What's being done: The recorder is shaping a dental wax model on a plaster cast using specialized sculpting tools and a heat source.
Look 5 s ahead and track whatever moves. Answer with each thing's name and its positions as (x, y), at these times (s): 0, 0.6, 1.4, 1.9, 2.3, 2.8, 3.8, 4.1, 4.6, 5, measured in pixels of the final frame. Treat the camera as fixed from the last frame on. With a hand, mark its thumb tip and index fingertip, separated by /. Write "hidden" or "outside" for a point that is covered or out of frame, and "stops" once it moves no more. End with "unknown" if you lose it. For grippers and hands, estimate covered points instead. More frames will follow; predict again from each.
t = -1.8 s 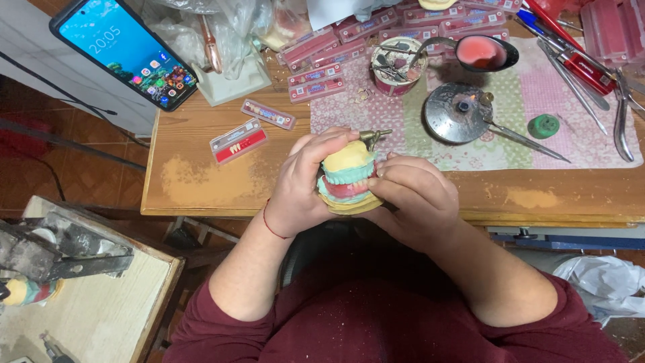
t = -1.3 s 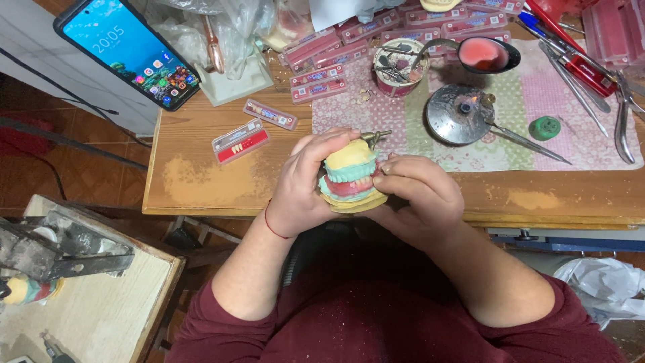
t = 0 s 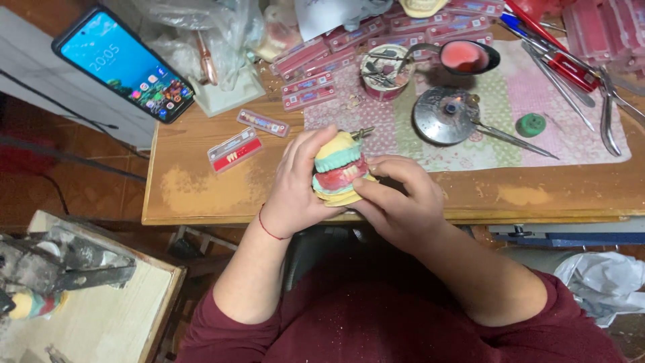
dental cast with wax model on hinged articulator: (340, 168) (339, 153) stops
left hand: (360, 197)/(331, 130) (357, 205)/(303, 96) (361, 198)/(334, 158) stops
right hand: (349, 200)/(359, 184) (361, 192)/(371, 177) (363, 169)/(359, 166) (364, 170)/(364, 171) (365, 169)/(369, 170) (361, 171)/(362, 171) (360, 167)/(358, 166) (357, 168)/(356, 167) (355, 174)/(358, 171) (357, 176)/(360, 174)

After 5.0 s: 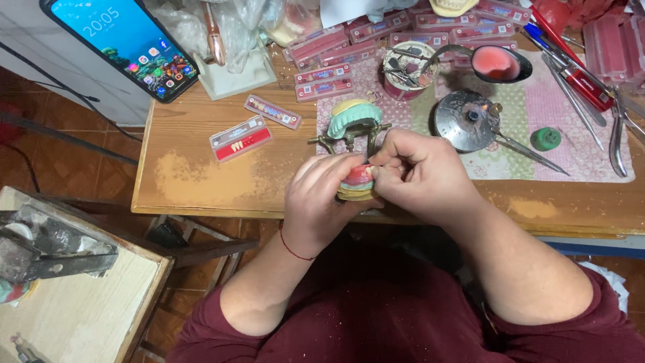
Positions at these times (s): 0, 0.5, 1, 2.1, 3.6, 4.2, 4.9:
dental cast with wax model on hinged articulator: (356, 149) (359, 147) (358, 147) (358, 148) (356, 159) (352, 150) (259, 148)
thin metal wax sculpting tool: (528, 152) (528, 152) (528, 152) (528, 152) (528, 152) (559, 150) (373, 158)
left hand: (381, 200)/(358, 157) (379, 200)/(356, 164) (379, 198)/(367, 167) (377, 198)/(366, 168) (366, 217)/(374, 144) (349, 204)/(379, 148) (286, 213)/(284, 123)
right hand: (376, 176)/(380, 174) (383, 174)/(381, 160) (379, 176)/(377, 159) (380, 186)/(376, 173) (557, 153)/(575, 150) (536, 171)/(544, 154) (343, 237)/(375, 174)

